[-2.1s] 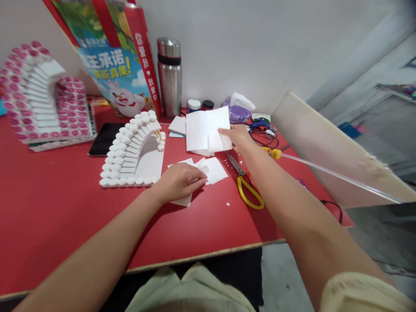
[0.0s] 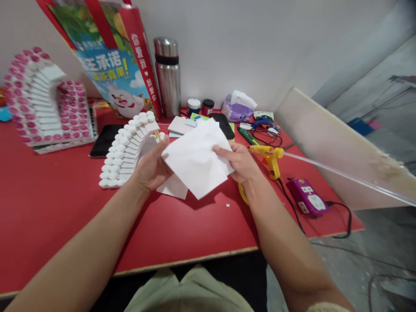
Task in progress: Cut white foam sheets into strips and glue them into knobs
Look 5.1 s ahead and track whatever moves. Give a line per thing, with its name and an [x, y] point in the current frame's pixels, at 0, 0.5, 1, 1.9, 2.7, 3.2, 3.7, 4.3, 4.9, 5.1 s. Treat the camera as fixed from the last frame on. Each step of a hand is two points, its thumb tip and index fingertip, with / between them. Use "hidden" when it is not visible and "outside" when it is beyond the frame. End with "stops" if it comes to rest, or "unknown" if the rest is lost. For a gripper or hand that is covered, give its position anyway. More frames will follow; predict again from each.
yellow-handled scissors: [242, 192] [242, 192] [242, 192] [242, 192] [242, 192] [242, 192] [242, 192] [242, 192] [244, 179] [244, 180]
white foam sheet: [198, 160] [202, 156] [205, 156] [200, 161] [201, 156] [205, 162] [205, 166] [198, 175] [194, 167] [194, 166]
left hand: [174, 137]/[189, 146] [185, 151]/[183, 148] [185, 155]/[185, 148] [187, 158]/[178, 150] [192, 155]/[192, 153] [191, 162]/[194, 159] unknown
right hand: [211, 150]/[211, 147] [216, 150]/[215, 146] [223, 151]/[223, 145] [216, 154]/[219, 148] [217, 159]/[215, 146] [226, 157]/[225, 153] [221, 151]/[224, 153] [210, 165]/[213, 159] [252, 189]/[248, 182] [255, 192]/[251, 178]

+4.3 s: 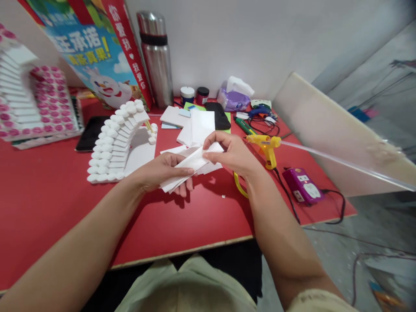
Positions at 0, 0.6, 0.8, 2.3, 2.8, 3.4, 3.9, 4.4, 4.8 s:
yellow-handled scissors: [239, 180] [240, 170] [241, 170] [220, 181] [218, 181] [223, 183] [246, 178] [238, 171] [236, 182]
white foam sheet: [192, 166] [188, 158] [188, 157] [192, 156] [192, 157] [182, 173] [177, 157] [181, 186] [181, 186]
left hand: [199, 172]/[197, 175] [194, 164]/[191, 168] [194, 163]/[191, 167] [199, 161]/[199, 164] [199, 162]/[199, 163] [200, 169]/[200, 169] [187, 146]/[191, 147] [174, 136]/[179, 125] [196, 160]/[197, 152]
right hand: [204, 155]/[207, 149] [249, 179]/[245, 173] [251, 183]/[248, 169] [212, 196]/[213, 177] [208, 192]/[215, 179] [212, 195]/[218, 183] [234, 179]/[242, 171] [244, 171]/[251, 170] [203, 142]/[213, 132]

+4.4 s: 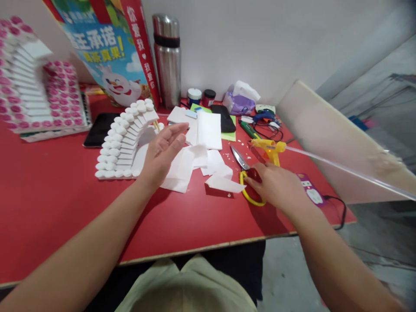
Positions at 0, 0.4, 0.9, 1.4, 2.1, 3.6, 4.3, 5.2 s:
yellow-handled scissors: [246, 174] [247, 184] stops
white foam sheet: [209, 130] [209, 130] [208, 130] [211, 129] [213, 128] [206, 138] [210, 136] [207, 144]
left hand: [185, 137]/[190, 126] [204, 161]/[203, 153] [205, 164]/[207, 156] [205, 166]/[207, 159] [204, 163]/[206, 155] [168, 120]/[197, 140] [188, 142]/[188, 136] [193, 151]/[186, 129]
right hand: [249, 174]/[256, 173] [209, 143]/[219, 134] [219, 140]/[217, 141] [213, 143]/[212, 144] [218, 139]/[219, 141] [215, 128]/[218, 125] [226, 137]/[222, 129] [220, 142]/[222, 128]

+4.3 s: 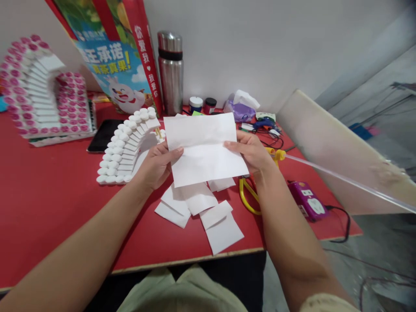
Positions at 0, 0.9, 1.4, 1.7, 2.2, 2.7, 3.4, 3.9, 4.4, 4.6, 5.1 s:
yellow-handled scissors: [247, 191] [247, 191] [247, 191] [247, 191] [247, 191] [247, 191] [247, 191] [246, 180] [251, 190] [254, 197] [233, 191]
white foam sheet: [204, 148] [201, 154] [200, 149] [203, 149] [214, 162] [199, 176] [200, 166] [196, 163] [195, 154] [198, 155] [203, 159]
left hand: [187, 149]/[187, 143] [192, 158]/[186, 137] [190, 150]/[186, 143] [189, 153]/[190, 150] [183, 173]/[194, 169] [206, 180]/[200, 189] [202, 174]/[194, 180] [201, 169]/[194, 174] [201, 161]/[196, 166] [202, 161]/[196, 167] [208, 167]/[203, 175]
right hand: [224, 145]/[221, 137] [219, 150]/[221, 136] [218, 143]/[216, 137] [223, 153]/[222, 146] [233, 147]/[233, 152] [218, 158]/[218, 161] [221, 138]/[225, 148] [254, 194]/[254, 183] unknown

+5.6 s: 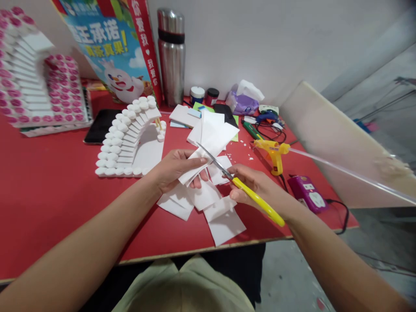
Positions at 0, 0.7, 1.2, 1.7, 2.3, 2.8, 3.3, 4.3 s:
yellow-handled scissors: [239, 183] [243, 184] [252, 172] [251, 186] stops
white foam sheet: [208, 152] [194, 169] [192, 151] [201, 152] stops
left hand: [213, 160]/[208, 168] [212, 163]/[208, 169] [197, 136]/[204, 140] [208, 160]/[202, 153] [210, 164]/[202, 149] [213, 171]/[210, 162] [212, 171]/[208, 161] [211, 162]/[194, 117]
right hand: [224, 196]/[224, 181] [223, 193]/[230, 186] [251, 171]/[256, 167] [236, 149]/[239, 150] [224, 142]/[224, 142] [195, 139]/[191, 127] [214, 134]/[219, 133] [231, 138]/[236, 139]

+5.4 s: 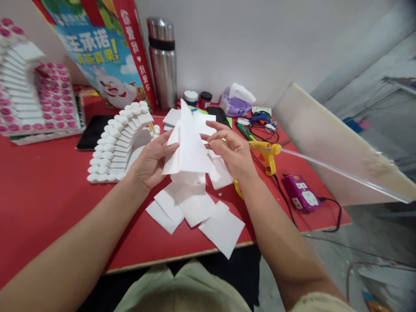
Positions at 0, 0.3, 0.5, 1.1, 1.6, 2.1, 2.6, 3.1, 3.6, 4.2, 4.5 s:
yellow-handled scissors: [239, 189] [239, 189] [239, 189] [239, 189] [239, 189] [239, 189] [239, 189] [239, 189] [239, 189] [239, 189] [241, 173]
white foam sheet: [188, 143] [187, 146] [191, 143] [202, 144] [208, 155] [200, 151] [201, 149] [209, 154] [205, 159] [200, 165] [193, 157]
left hand: [182, 145]/[180, 132] [185, 149]/[184, 136] [183, 146]/[182, 135] [182, 144]/[180, 141] [174, 147]/[178, 146] [186, 151]/[179, 135] [186, 144]/[182, 145] [185, 154]/[188, 153] [192, 161]/[182, 162] [202, 173]/[195, 176] [197, 163]/[191, 167]
right hand: [212, 137]/[209, 140] [221, 127]/[200, 136] [210, 147]/[206, 137] [222, 144]/[222, 138] [233, 136]/[230, 141] unknown

